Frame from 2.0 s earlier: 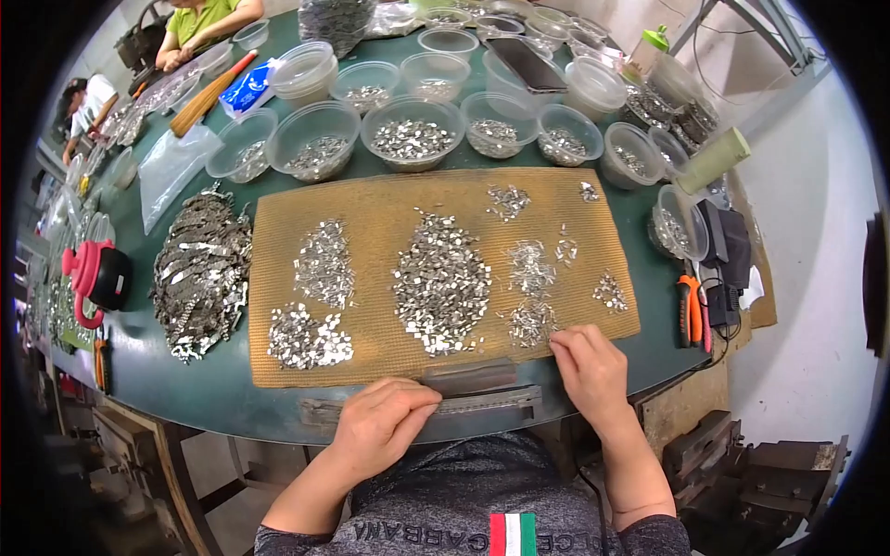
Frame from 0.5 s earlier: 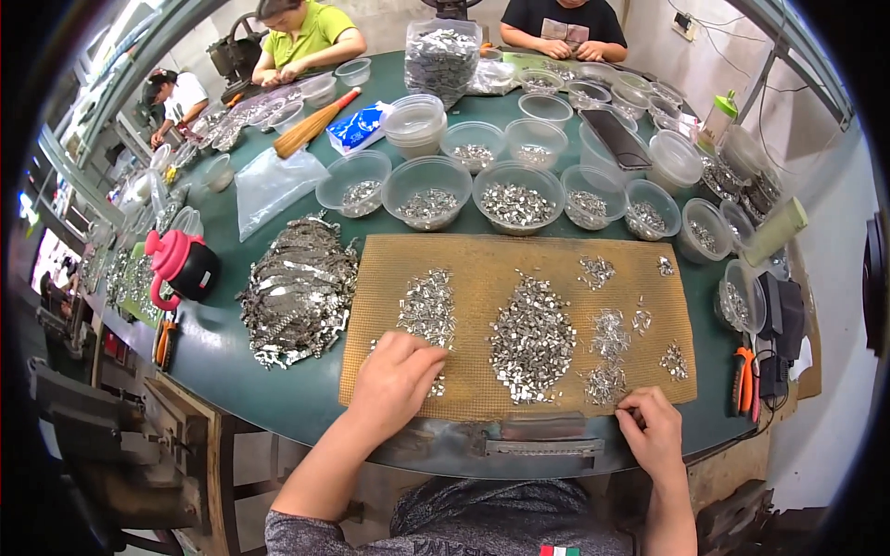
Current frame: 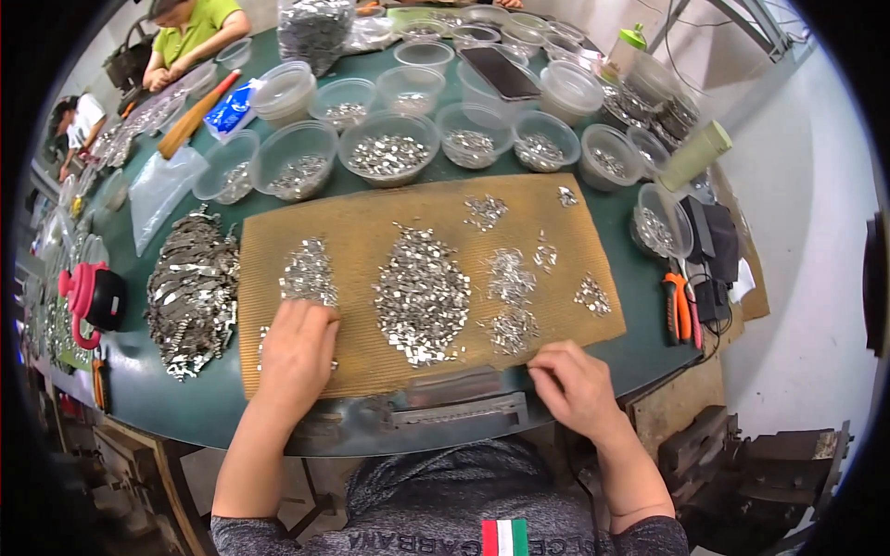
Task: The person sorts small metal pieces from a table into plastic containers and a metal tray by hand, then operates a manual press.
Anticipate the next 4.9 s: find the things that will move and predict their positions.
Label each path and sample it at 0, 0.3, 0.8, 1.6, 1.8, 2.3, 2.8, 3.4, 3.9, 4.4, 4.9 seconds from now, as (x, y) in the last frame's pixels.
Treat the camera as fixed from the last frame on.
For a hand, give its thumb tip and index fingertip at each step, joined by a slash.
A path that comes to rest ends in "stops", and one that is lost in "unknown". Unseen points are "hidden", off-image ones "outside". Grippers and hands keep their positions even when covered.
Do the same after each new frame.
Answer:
left hand: (333, 327)/(333, 320) (350, 357)/(348, 349) (374, 383)/(372, 375) (386, 397)/(383, 387) (394, 398)/(395, 390) (428, 425)/(431, 417) (435, 423)/(435, 415) (433, 429)/(433, 415) (431, 428)/(433, 417) (427, 428)/(429, 416) (339, 363)/(336, 349)
right hand: (534, 371)/(537, 363) (503, 412)/(505, 405) (506, 412)/(506, 404) (540, 331)/(543, 324) (538, 331)/(545, 326) (541, 328)/(548, 322) (549, 329)/(555, 325) (500, 413)/(499, 404) (508, 413)/(501, 402) (543, 339)/(539, 327) (545, 344)/(548, 340)

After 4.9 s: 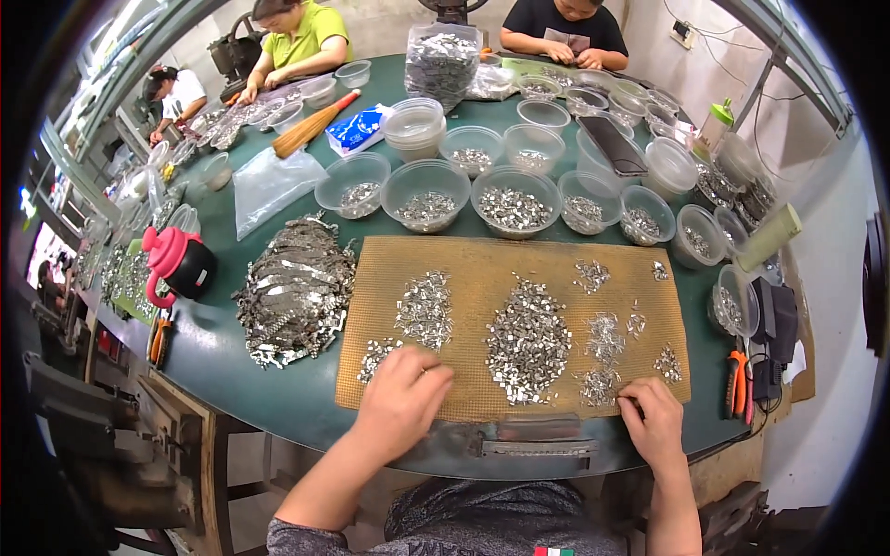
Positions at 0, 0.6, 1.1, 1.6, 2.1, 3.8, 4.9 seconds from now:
left hand: (447, 386)/(450, 373) (445, 342)/(446, 337) (469, 385)/(471, 378) (476, 418)/(483, 406) (508, 444)/(511, 435) (517, 465)/(521, 448) (469, 435)/(471, 418)
right hand: (623, 399)/(627, 396) (602, 436)/(608, 430) (570, 456)/(575, 448) (572, 459)/(572, 445) (573, 458)/(573, 448) (552, 415)/(546, 401) (489, 360)/(478, 349)

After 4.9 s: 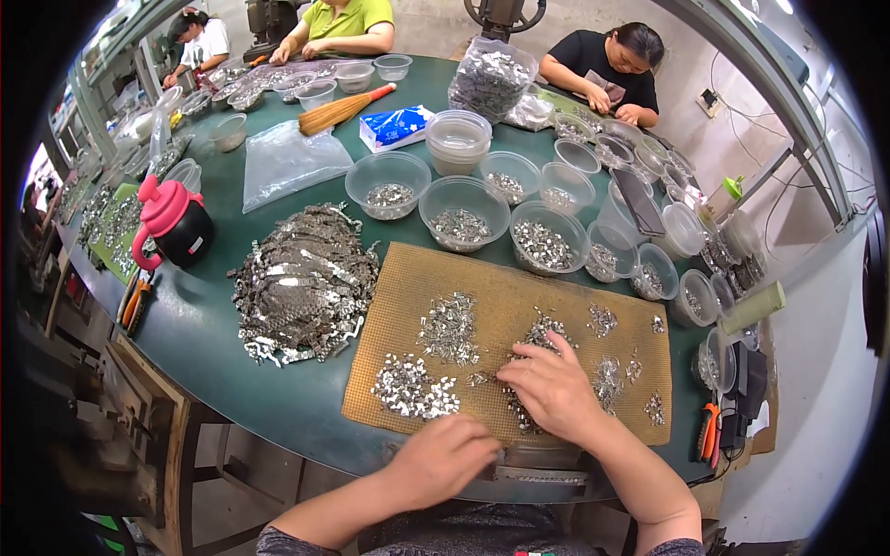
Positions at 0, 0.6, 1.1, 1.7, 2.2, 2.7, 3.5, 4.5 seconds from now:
left hand: (490, 459)/(496, 444) (469, 385)/(470, 372) (467, 368)/(462, 361) (473, 389)/(478, 374) (482, 439)/(487, 425) (505, 455)/(509, 449) (535, 481)/(540, 474) (537, 480)/(543, 475)
right hand: (511, 388)/(502, 377) (498, 382)/(500, 370) (513, 373)/(511, 369) (584, 442)/(585, 436) (566, 478)/(569, 474) (562, 484)/(566, 475) stops

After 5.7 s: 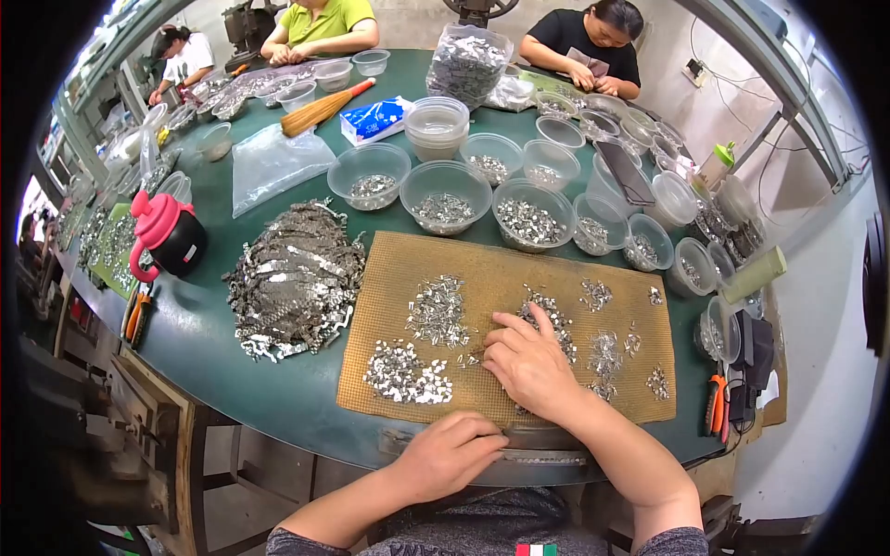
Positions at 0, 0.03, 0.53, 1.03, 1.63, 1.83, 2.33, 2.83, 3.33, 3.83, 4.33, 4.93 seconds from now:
left hand: (498, 458)/(507, 441) (493, 455)/(502, 438) (461, 378)/(469, 361) (477, 360)/(474, 351) (476, 359)/(475, 353) (467, 355)/(465, 349) (457, 385)/(457, 375) (464, 404)/(462, 398) (490, 422)/(497, 410) (536, 454)/(556, 435) (464, 373)/(463, 366) (464, 365)/(464, 360)
right hand: (487, 366)/(489, 357) (487, 365)/(489, 358) (495, 369)/(495, 359) (525, 374)/(528, 368) (579, 434)/(577, 427) (575, 446)/(575, 437) (562, 461)/(563, 454) (560, 462)/(562, 453) (559, 467)/(559, 458) (546, 452)/(548, 441) (571, 452)/(573, 449) (560, 462)/(561, 457)

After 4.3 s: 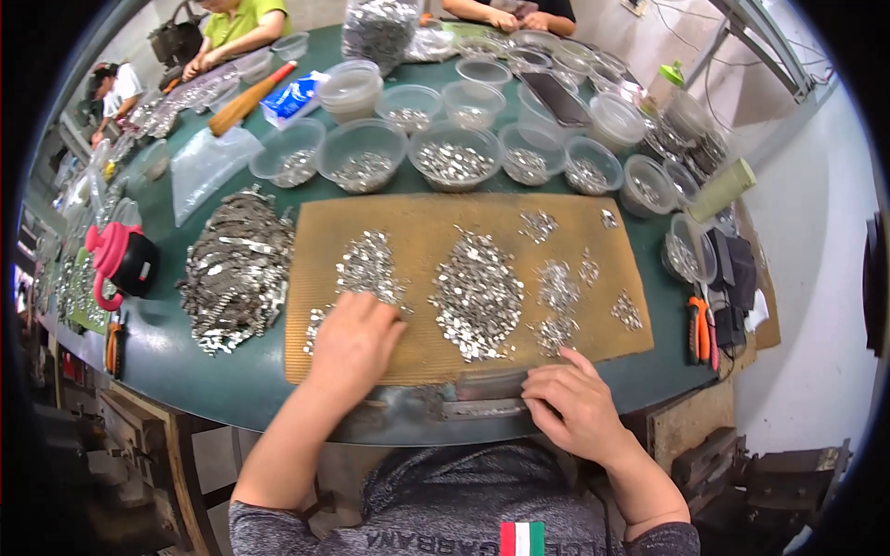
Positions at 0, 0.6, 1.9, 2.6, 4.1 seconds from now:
left hand: (399, 329)/(395, 321) (397, 320)/(395, 315) (495, 410)/(501, 385) (404, 317)/(404, 311) (491, 410)/(501, 385)
right hand: (530, 400)/(531, 396) (521, 411)/(520, 406) (502, 408)/(503, 396) (519, 408)/(520, 400) (508, 407)/(509, 399)

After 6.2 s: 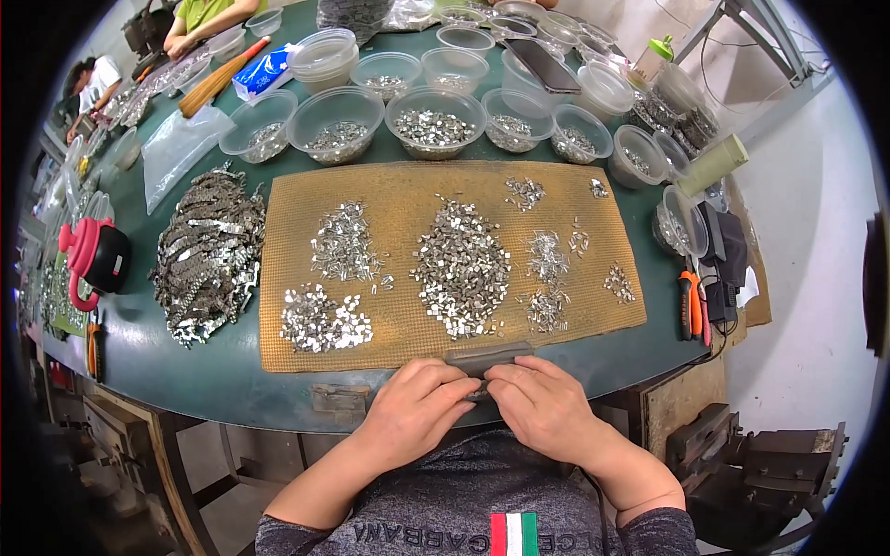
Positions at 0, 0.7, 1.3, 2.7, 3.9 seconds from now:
long dark metal tray jig: (481, 391) (493, 387) (488, 389) (692, 462) (699, 459)
left hand: (466, 407)/(476, 384) (457, 408)/(494, 389) (447, 410)/(447, 380) (681, 492)/(689, 474) (685, 477)/(696, 463)
right hand: (498, 397)/(493, 385) (538, 400)/(534, 372) (553, 409)/(554, 361) (669, 476)/(720, 470) unknown

